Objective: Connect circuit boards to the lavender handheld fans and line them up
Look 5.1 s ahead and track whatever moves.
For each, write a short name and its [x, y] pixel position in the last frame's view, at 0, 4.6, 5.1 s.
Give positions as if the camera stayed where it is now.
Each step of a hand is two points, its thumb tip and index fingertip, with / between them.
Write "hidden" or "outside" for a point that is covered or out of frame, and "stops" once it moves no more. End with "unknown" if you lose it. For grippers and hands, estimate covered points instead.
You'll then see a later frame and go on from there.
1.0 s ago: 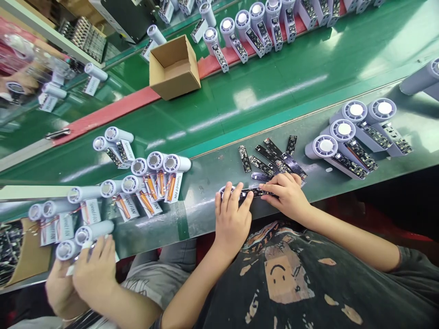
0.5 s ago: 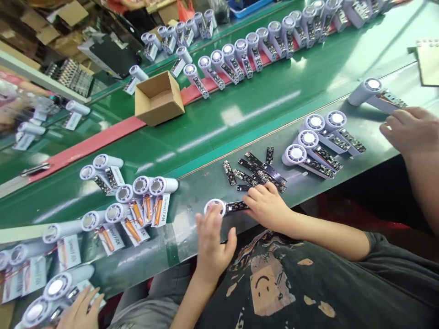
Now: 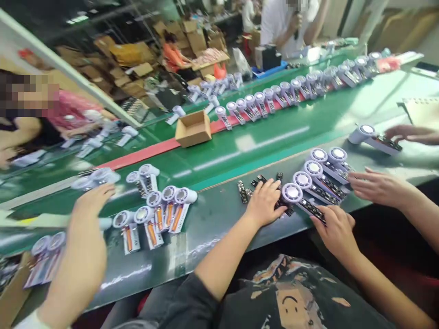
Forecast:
lavender handheld fan with circuit board: [300, 200] [285, 191] [285, 191]
right hand: [310, 216]/[312, 208] [294, 210]/[294, 194] [293, 211]/[292, 194]

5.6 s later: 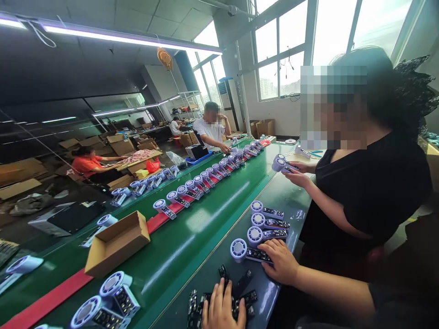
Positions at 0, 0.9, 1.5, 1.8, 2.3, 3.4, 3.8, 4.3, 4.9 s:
lavender handheld fan with circuit board: [247, 252] [247, 252] [253, 244] [250, 230] [251, 226] stops
narrow black circuit board: hidden hidden hidden hidden hidden hidden [217, 315] outside outside
left hand: [231, 298]/[229, 282] [233, 302]/[230, 284] [237, 300]/[232, 280] [240, 297]/[232, 279] outside outside outside outside outside
right hand: [264, 266]/[257, 250] [260, 259]/[260, 254] [258, 245]/[253, 223] [255, 233]/[254, 214] [238, 322]/[224, 303] [232, 262]/[232, 249] [229, 319]/[226, 312] outside outside

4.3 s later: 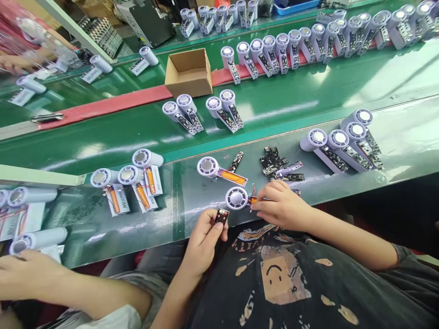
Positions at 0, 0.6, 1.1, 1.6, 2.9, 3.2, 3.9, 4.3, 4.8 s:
narrow black circuit board: [222, 218] [234, 221] [230, 210] [227, 218] hidden [223, 212] [233, 216] [230, 211] [234, 212]
left hand: [222, 218]/[225, 222] [241, 226]/[240, 223] [238, 206]/[239, 208] [231, 222]/[229, 210] unknown
right hand: [258, 209]/[252, 207] [249, 206]/[247, 209] [243, 204]/[244, 208] [243, 203]/[244, 208] unknown

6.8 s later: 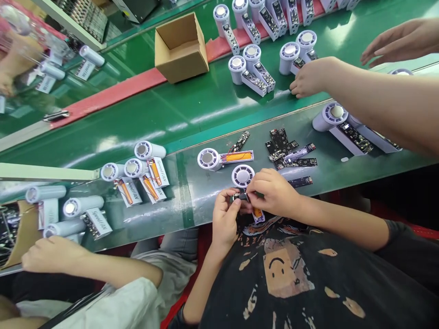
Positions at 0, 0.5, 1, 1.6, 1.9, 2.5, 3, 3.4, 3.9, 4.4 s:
narrow black circuit board: [239, 197] [239, 198] [239, 201] [236, 210] [237, 202] [239, 200] [236, 206] [235, 205] [235, 204] [237, 201]
left hand: [239, 197]/[233, 194] [242, 196]/[238, 192] [243, 195]/[240, 197] [241, 198]/[233, 194] [239, 197]/[236, 193] [240, 195]/[239, 191] [235, 195]/[235, 193] [241, 200]/[243, 202] [241, 201]/[240, 198] [242, 198]/[236, 195]
right hand: [249, 192]/[249, 196] [243, 193]/[247, 197] [244, 196]/[244, 197] [244, 192]/[246, 197] [243, 192]/[246, 197] [240, 190]/[242, 192] [250, 201]/[249, 200] [245, 199]/[244, 201] [249, 198]/[249, 199] [243, 194]/[247, 195]

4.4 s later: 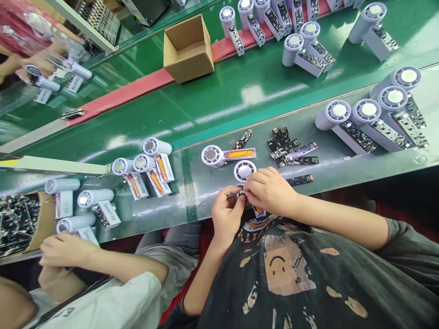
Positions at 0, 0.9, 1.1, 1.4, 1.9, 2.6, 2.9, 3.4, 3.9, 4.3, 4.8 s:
narrow black circuit board: [239, 196] [242, 198] [243, 199] [238, 208] [258, 199] [261, 203] [265, 203] [265, 201] [265, 195] [266, 196] [263, 196]
left hand: [243, 194]/[238, 191] [245, 197]/[242, 191] [245, 199]/[244, 189] [238, 203]/[240, 188] [241, 201]/[244, 188] [242, 196]/[249, 194] [245, 196]/[250, 194] [244, 190]/[248, 173] [245, 187]/[242, 175] [246, 198]/[247, 190] [245, 197]/[249, 189]
right hand: [244, 190]/[248, 192] [245, 190]/[247, 192] [246, 189]/[248, 192] [247, 194]/[252, 192] [254, 209]/[254, 211] [254, 206]/[260, 208] [253, 202]/[263, 207] [255, 198]/[262, 204] [258, 192]/[262, 198] [259, 191]/[261, 196] [258, 196]/[258, 200]

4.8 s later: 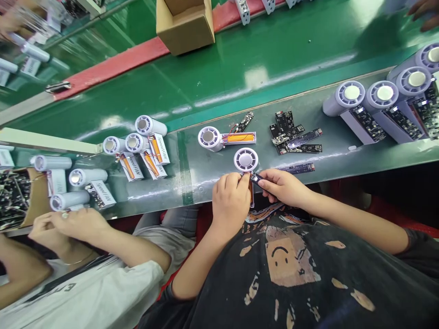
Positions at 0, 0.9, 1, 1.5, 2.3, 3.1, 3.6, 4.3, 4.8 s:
lavender handheld fan with orange battery: [246, 172] [247, 175] [247, 174] [252, 178] [253, 178] [258, 180] [256, 165] [332, 132] [332, 122]
narrow black circuit board: [262, 183] [261, 182] [261, 182] [264, 182] [261, 178] [268, 183] [270, 172] [341, 147] [345, 135]
left hand: [244, 182]/[248, 175] [235, 186]/[242, 171] [231, 180]/[239, 162] [241, 179]/[247, 158] [248, 182]/[248, 161] [256, 182]/[258, 175] [250, 182]/[233, 156] [298, 160]/[296, 137] [224, 150]/[227, 141]
right hand: [258, 183]/[257, 186] [258, 181]/[258, 176] [257, 180]/[258, 175] [262, 182]/[258, 176] [258, 181]/[252, 174] [281, 187]/[281, 182] [276, 180]/[282, 172] [339, 150]/[344, 152] [291, 163]/[283, 156]

